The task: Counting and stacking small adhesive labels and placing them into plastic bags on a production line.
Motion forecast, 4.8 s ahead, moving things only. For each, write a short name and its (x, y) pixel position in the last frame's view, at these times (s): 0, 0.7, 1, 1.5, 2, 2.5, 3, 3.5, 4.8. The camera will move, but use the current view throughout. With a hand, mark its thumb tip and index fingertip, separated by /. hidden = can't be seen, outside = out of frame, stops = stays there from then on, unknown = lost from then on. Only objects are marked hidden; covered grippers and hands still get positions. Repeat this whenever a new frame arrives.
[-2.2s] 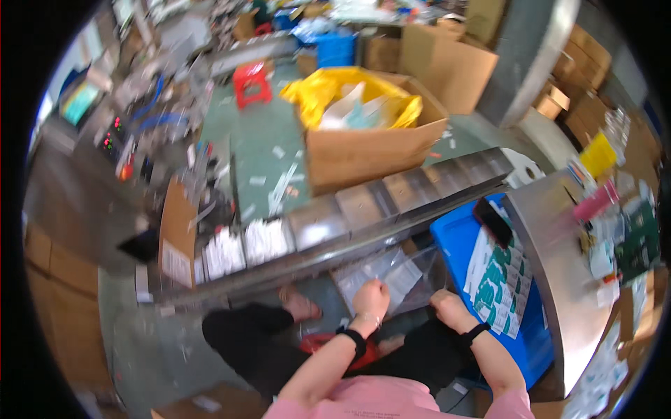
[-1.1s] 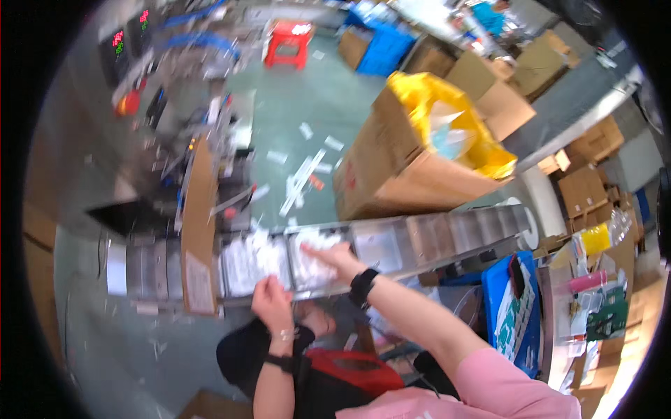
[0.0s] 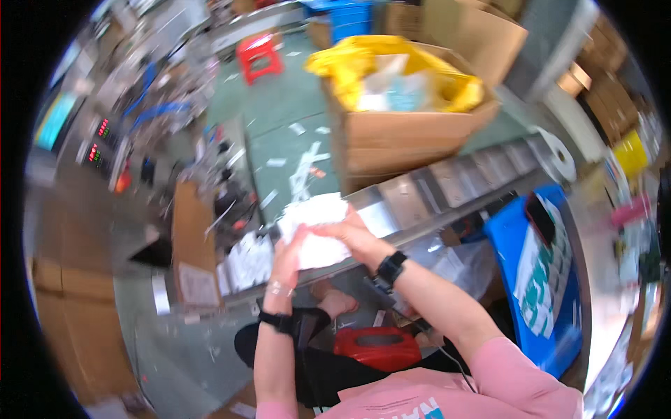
stack of white labels: (317, 228) (541, 271) (533, 274) (533, 277) (537, 278) (533, 280) (536, 281) (505, 271) (443, 291)
left hand: (300, 228)/(303, 224) (543, 279)/(539, 249) (536, 256)/(533, 251) (536, 257)/(534, 250) (542, 257)/(540, 252) (536, 258)/(535, 260) (535, 261)/(531, 260) (502, 233)/(503, 251) (451, 323)/(424, 283)
right hand: (319, 229)/(317, 207) (523, 294)/(551, 257) (518, 297)/(544, 261) (513, 305)/(545, 266) (517, 305)/(548, 268) (516, 293)/(546, 264) (520, 290)/(544, 265) (506, 265)/(498, 247) (431, 298)/(437, 278)

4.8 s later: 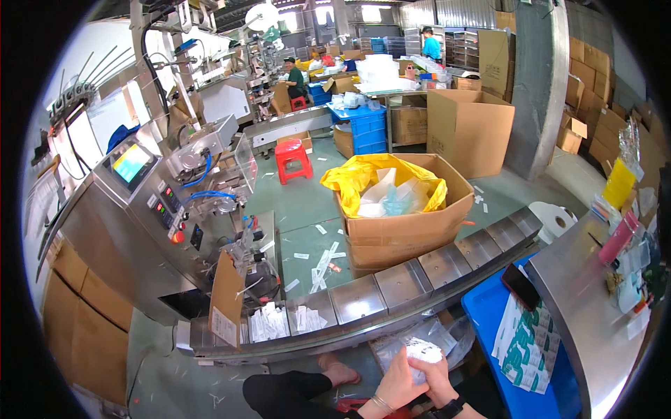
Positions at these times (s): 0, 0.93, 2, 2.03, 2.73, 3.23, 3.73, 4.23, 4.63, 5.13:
stack of white labels: (423, 355) (423, 355) (402, 394) (404, 395) (447, 370) (418, 362) (421, 361) (428, 359) stops
clear plastic bag: (449, 340) (449, 340) (449, 340) (449, 340) (441, 344) (436, 350) (443, 356) (439, 358) (438, 356) (432, 357)
left hand: (429, 382)/(405, 347) (397, 372)/(400, 365) (385, 404)/(384, 404) (386, 407)/(385, 407) (425, 369)/(420, 376) (435, 384)/(429, 389) (294, 329)/(280, 323) (289, 330)/(256, 321) (283, 335)/(258, 321) (267, 327)/(249, 315)
right hand: (412, 361)/(420, 346) (435, 346)/(422, 338) (409, 384)/(397, 378) (410, 386)/(397, 381) (439, 366)/(441, 355) (421, 365)/(429, 344) (426, 374)/(438, 342) (447, 373)/(451, 360) (447, 366)/(450, 357) (441, 353)/(442, 350)

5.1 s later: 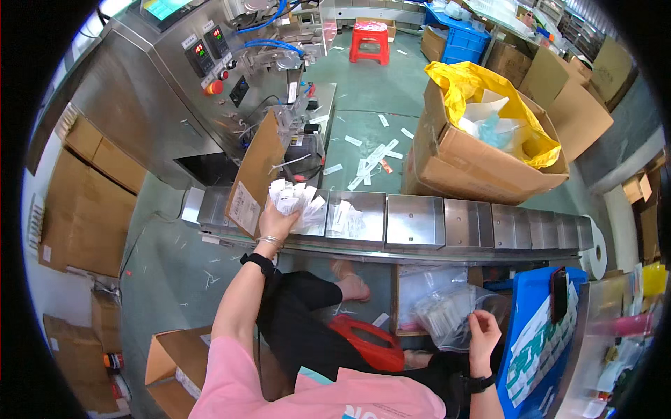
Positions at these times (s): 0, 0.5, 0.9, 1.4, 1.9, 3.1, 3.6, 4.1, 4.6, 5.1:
stack of white labels: (294, 200) (377, 215) (486, 301) (540, 335) (537, 336) (538, 336) (537, 336) (529, 340) (519, 358) (507, 368)
clear plastic bag: (459, 316) (484, 311) stops
left hand: (297, 212)/(280, 193) (381, 233)/(372, 206) (483, 332)/(496, 300) (545, 312)/(544, 315) (552, 319)/(550, 313) (542, 350)/(555, 317) (550, 338)/(550, 310) (545, 304)/(542, 315) (510, 354)/(509, 348) (498, 364)/(498, 361)
right hand: (471, 317)/(473, 315) (418, 265)/(424, 233) (482, 319)/(482, 289) (524, 341)/(551, 326) (513, 351)/(552, 333) (512, 350)/(554, 335) (512, 346)/(555, 330) (531, 340)/(547, 320) (528, 362)/(527, 342) (519, 372)/(519, 356)

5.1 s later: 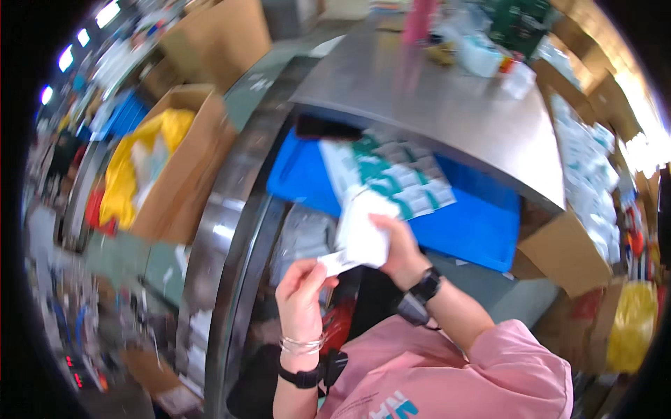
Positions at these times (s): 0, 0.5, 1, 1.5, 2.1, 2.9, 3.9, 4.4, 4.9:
stack of white labels: (366, 227) (347, 274) (305, 251) stops
small stack of white labels: (197, 361) (197, 361) (197, 361) (197, 361) (202, 355) (200, 341) (210, 332) (304, 302) hidden
single white label: (335, 263) outside hidden hidden hidden hidden hidden hidden hidden
left hand: (320, 267)/(322, 262) (313, 269)/(317, 273) (313, 282)/(313, 291) (318, 272)/(319, 282) (221, 356)/(191, 359) (204, 334)/(210, 344) (226, 320)/(215, 315) (322, 306)/(316, 296) (287, 328)/(289, 327)
right hand: (371, 217)/(354, 210) (345, 287)/(326, 243) (317, 263)/(300, 234) (315, 236)/(308, 224) (330, 249)/(326, 241) (326, 230)/(325, 227) (269, 297)/(261, 278) (303, 331)/(295, 317) (316, 344)/(305, 338)

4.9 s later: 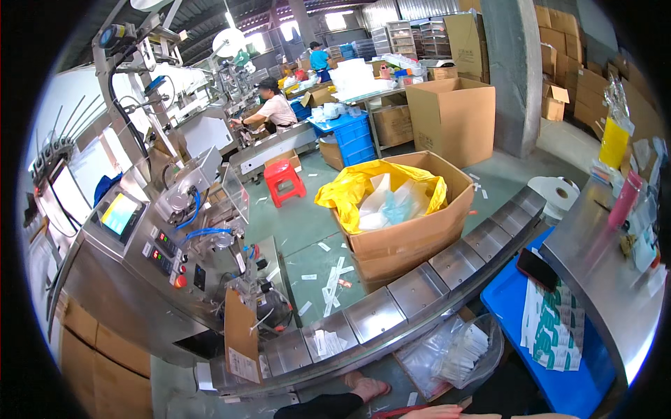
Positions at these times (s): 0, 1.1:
left hand: (378, 390)/(379, 390) outside/(458, 413)
right hand: outside/(422, 411) outside

